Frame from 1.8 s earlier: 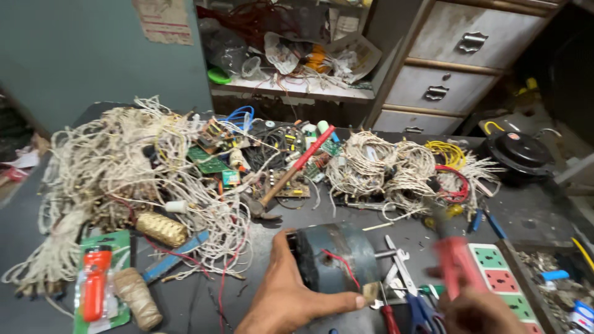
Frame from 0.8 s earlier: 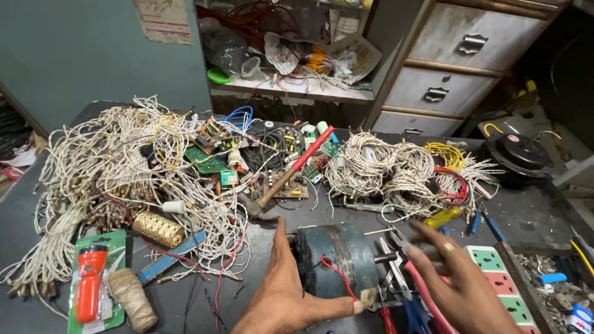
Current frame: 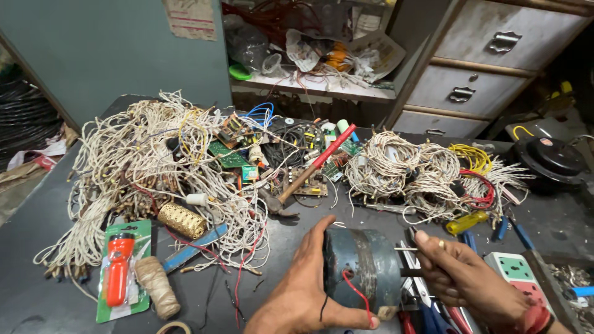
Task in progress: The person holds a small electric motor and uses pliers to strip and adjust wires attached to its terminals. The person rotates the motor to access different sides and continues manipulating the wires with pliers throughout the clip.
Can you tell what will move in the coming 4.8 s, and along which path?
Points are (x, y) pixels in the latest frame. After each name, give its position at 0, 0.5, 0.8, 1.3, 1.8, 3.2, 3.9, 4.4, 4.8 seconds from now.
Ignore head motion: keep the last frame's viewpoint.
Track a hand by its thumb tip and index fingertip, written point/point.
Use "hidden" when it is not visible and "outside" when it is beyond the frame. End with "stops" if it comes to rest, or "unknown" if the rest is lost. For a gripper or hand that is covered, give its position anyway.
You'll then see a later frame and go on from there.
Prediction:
blue-grey electric motor: (362, 269) (363, 277) (359, 268) (358, 266) (358, 267) (361, 268) (358, 266) (356, 258) (356, 258)
red-handled pliers: (444, 295) (444, 295) (440, 274) (499, 264) (464, 279) (440, 300) (454, 278) (436, 263) (445, 275)
left hand: (368, 321)/(325, 218) (369, 331)/(334, 218) (370, 322)/(332, 224) (372, 316)/(315, 211) (369, 319)/(319, 212) (373, 319)/(319, 213) (374, 315)/(322, 214) (382, 304)/(317, 215) (385, 306)/(313, 218)
right hand: (422, 239)/(434, 269) (440, 251)/(425, 260) (444, 324)/(477, 282) (483, 315)/(493, 296) (462, 320)/(450, 298) (414, 304)/(416, 278) (453, 325)/(474, 301) (406, 301)/(429, 273) (503, 294)/(512, 294)

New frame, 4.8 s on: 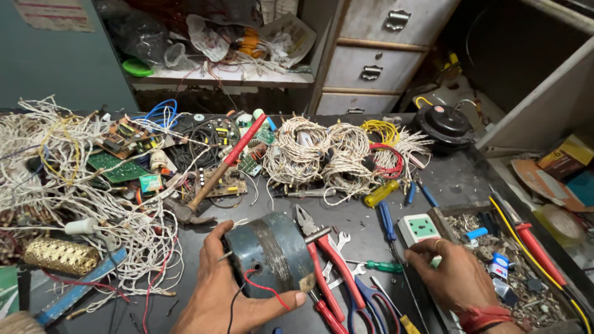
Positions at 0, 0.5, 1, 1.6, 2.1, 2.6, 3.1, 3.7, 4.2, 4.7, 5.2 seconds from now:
blue-grey electric motor: (269, 254) (273, 252) (263, 252) (269, 255) (270, 236) stops
left hand: (299, 296)/(222, 221) (299, 299)/(230, 219) (299, 289)/(208, 243) (273, 280)/(232, 248) (300, 254)/(248, 199) (298, 253)/(248, 198) (299, 248)/(223, 205) (275, 250)/(226, 226) (275, 249)/(231, 225) (279, 252)/(219, 228) (273, 251)/(230, 232)
right hand: (408, 254)/(417, 251) (400, 257)/(402, 249) (353, 266)/(349, 260) (308, 217)/(308, 214) (331, 240)/(327, 235) (315, 229)/(308, 223) (319, 228)/(311, 218) (321, 225)/(315, 219) (319, 226)/(311, 216) (320, 228)/(315, 216) (323, 226)/(318, 216)

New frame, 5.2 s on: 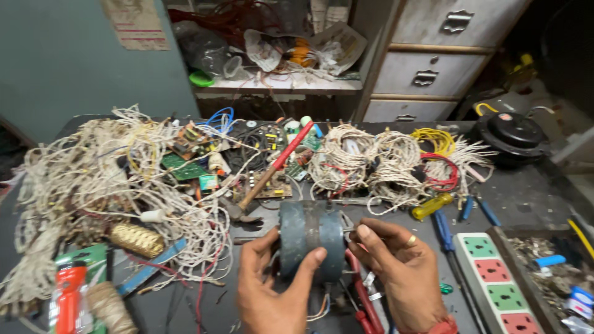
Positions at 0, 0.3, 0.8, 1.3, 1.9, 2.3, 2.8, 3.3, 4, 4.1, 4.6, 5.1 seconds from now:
right hand: (368, 234)/(363, 223) (363, 235)/(356, 223) (360, 238)/(354, 227) (360, 236)/(350, 230) (439, 301)/(452, 297) (415, 262)/(412, 254) (373, 235)/(374, 224) (364, 233)/(360, 221) (365, 232)/(358, 223) (364, 233)/(357, 224) (366, 236)/(359, 223) (361, 228)/(358, 236)

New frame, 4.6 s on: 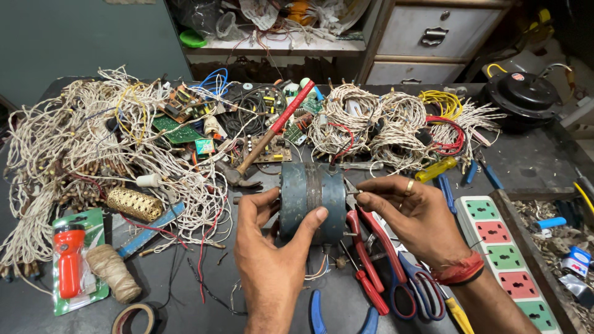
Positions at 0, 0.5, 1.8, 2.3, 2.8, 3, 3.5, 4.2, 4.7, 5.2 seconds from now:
right hand: (367, 202)/(360, 188) (362, 193)/(358, 202) (368, 200)/(360, 188) (370, 197)/(361, 189) (369, 196)/(360, 191) (367, 192)/(359, 198) (368, 191)/(356, 194) (361, 185)/(360, 206) (361, 186)/(359, 212) (379, 195)/(370, 182)

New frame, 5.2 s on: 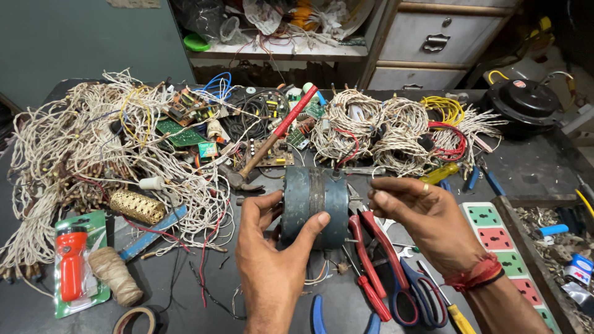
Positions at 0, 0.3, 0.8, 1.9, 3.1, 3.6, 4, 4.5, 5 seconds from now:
right hand: (383, 200)/(374, 186) (372, 208)/(366, 194) (371, 208)/(366, 196) (372, 211)/(365, 196) (374, 204)/(365, 194) (372, 198)/(362, 198) (374, 205)/(363, 201) (371, 198)/(367, 218) (370, 198)/(369, 216)

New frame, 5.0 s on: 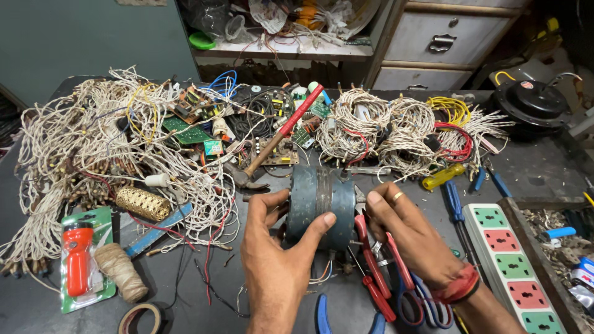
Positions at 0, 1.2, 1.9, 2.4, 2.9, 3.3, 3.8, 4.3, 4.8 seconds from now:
right hand: (375, 196)/(373, 215) (372, 190)/(385, 226) (383, 189)/(387, 225) (387, 201)/(379, 217) (372, 201)/(378, 221) (372, 203)/(379, 225) (376, 191)/(383, 226) (371, 197)/(374, 219) (375, 196)/(372, 224)

